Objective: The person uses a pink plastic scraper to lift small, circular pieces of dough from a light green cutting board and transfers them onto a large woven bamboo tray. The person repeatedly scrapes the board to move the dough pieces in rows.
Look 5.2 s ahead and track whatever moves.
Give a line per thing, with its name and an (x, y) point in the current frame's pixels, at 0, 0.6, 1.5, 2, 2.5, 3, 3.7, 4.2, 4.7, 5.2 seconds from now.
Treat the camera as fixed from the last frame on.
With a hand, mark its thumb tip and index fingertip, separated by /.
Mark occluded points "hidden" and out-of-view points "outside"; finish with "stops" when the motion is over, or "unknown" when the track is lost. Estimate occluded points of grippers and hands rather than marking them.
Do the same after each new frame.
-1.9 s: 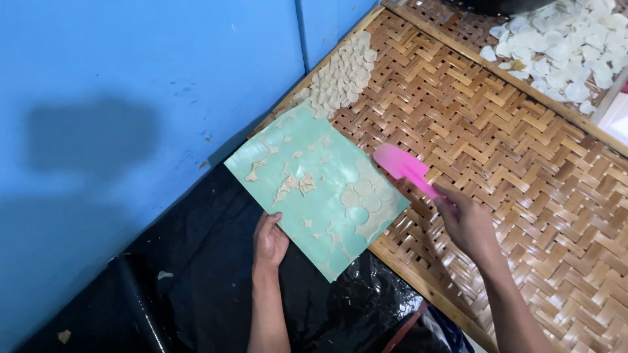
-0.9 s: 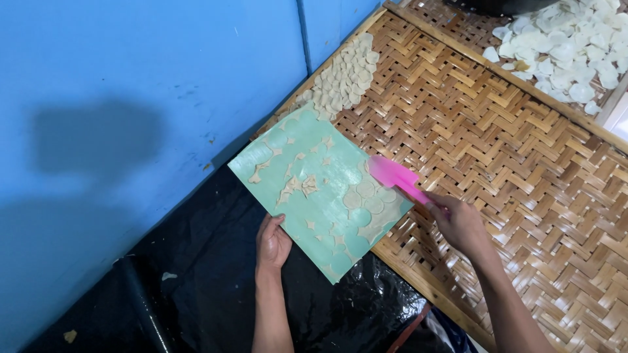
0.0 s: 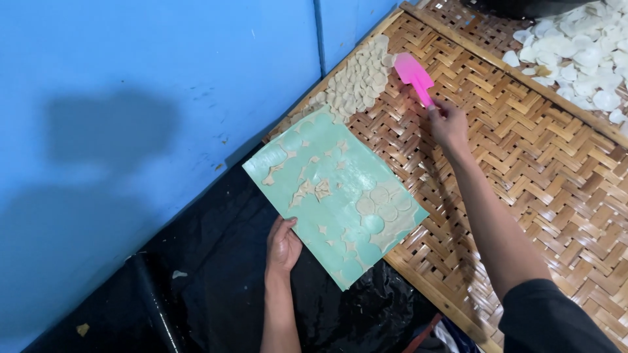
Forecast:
pink plastic scraper: (417, 77) (417, 89) (401, 206) (393, 207) (400, 175) (415, 62) (409, 62) (416, 63) (415, 168) (424, 173)
light green cutting board: (335, 195) (329, 197) (323, 192) (323, 192) (323, 192) (326, 194) (327, 196) (328, 197) (329, 199) (314, 190)
small round dough piece: (365, 206) (361, 206) (358, 201) (358, 201) (367, 159) (393, 47) (385, 49) (387, 57) (387, 57) hidden
left hand: (293, 219)/(297, 207) (289, 219)/(292, 205) (287, 221)/(291, 203) (288, 221)/(291, 204) (287, 221)/(291, 205) (287, 223)/(289, 207) (287, 223)/(291, 207) (287, 224)/(292, 209) (294, 225)/(301, 209) (305, 237)/(310, 225)
right hand: (430, 106)/(431, 99) (436, 119)/(436, 108) (436, 239)/(433, 224) (431, 236)/(426, 222) (432, 211)/(426, 202) (430, 94)/(431, 86) (423, 90)/(423, 82) (426, 98)/(433, 79) (440, 207)/(438, 193) (451, 221)/(452, 204)

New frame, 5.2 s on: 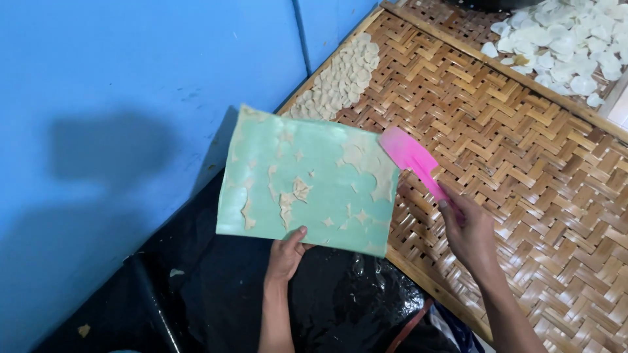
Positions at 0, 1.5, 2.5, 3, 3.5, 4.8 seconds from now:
pink plastic scraper: (414, 159) (364, 173) (356, 171) (357, 165) (390, 50) (368, 158)
light green cutting board: (309, 183) (299, 195) (300, 195) (298, 196) (299, 200) (296, 196)
small round dough piece: (352, 156) (325, 162) (325, 160) (323, 153) (367, 37) (356, 41)
left hand: (303, 229)/(308, 217) (301, 237)/(301, 230) (303, 238)/(301, 231) (301, 238)/(300, 229) (302, 240)/(305, 235) (302, 235)/(311, 236)
right hand: (442, 203)/(442, 188) (392, 206)/(390, 193) (383, 200)/(380, 188) (391, 199)/(385, 188) (406, 78)/(407, 69) (399, 184)/(395, 170)

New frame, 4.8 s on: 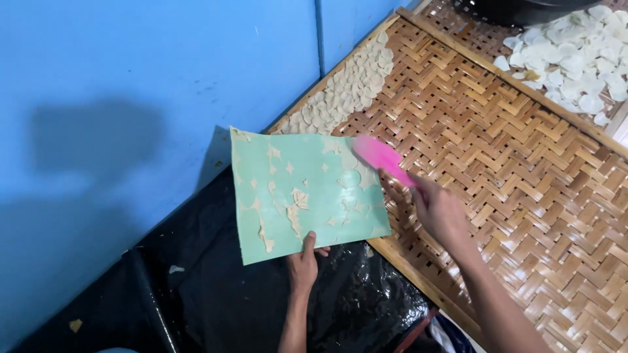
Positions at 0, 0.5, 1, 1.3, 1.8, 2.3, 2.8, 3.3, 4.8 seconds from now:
pink plastic scraper: (384, 160) (384, 172) (378, 172) (379, 172) (397, 142) (410, 43) (409, 35) (389, 143) (378, 159)
small round dough piece: (348, 162) (348, 165) (349, 164) (351, 162) (369, 122) (394, 22) (389, 32) stops
right hand: (414, 187)/(410, 173) (411, 201)/(408, 188) (409, 198)/(407, 189) (411, 202)/(406, 191) (428, 178)/(419, 172) (424, 69)/(420, 65) (424, 59)/(422, 52) (420, 170)/(413, 157) (410, 194)/(403, 188)

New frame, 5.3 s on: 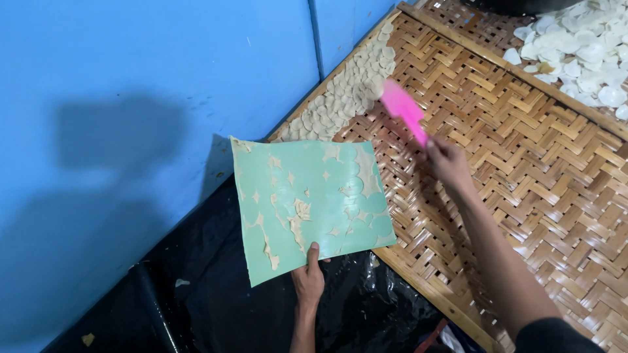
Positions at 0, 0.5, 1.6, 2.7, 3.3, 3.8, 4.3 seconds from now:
pink plastic scraper: (406, 109) (407, 54) hidden (343, 265) (354, 271) (351, 296) (290, 320)
light green cutting board: (312, 206) (313, 206) (282, 235) (255, 306) (243, 299) stops
small round dough piece: (378, 87) (385, 40) hidden hidden hidden hidden hidden
clump of dough scraps: hidden hidden (347, 199) (325, 335) (319, 334) (318, 325) (266, 327)
left hand: (315, 246)/(320, 244) (316, 247)/(319, 245) (288, 279)/(275, 262) outside/(199, 346) outside outside outside
right hand: (429, 148)/(420, 141) (424, 77)/(418, 78) outside (391, 296)/(385, 273) (400, 298)/(386, 278) (402, 332)/(383, 303) outside/(322, 332)

